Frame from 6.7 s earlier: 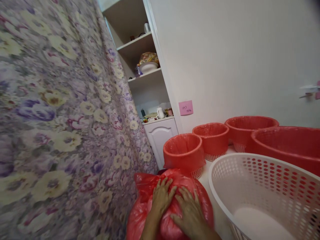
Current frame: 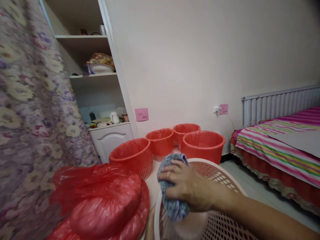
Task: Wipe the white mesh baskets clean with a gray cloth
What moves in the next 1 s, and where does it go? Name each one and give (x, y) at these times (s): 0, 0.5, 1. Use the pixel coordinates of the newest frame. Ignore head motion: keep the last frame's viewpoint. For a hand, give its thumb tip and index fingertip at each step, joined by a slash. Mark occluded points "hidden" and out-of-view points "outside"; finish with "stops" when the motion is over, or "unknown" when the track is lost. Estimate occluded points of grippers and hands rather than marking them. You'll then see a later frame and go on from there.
gray cloth: (173, 188) (224, 184) (184, 198)
right hand: (175, 201)/(170, 194) (228, 188)/(227, 182) (189, 197)/(190, 199)

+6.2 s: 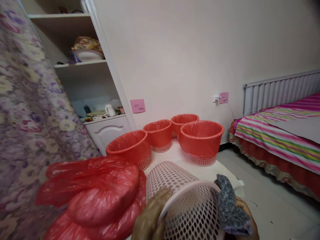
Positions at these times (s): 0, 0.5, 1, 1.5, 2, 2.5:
gray cloth: hidden (212, 203) (215, 198) (218, 193) (236, 195) (228, 200)
left hand: (166, 216)/(171, 195) (167, 209)/(183, 188) (159, 204)/(167, 184) (159, 202)/(176, 179) (160, 199)/(162, 179) (161, 204)/(173, 183)

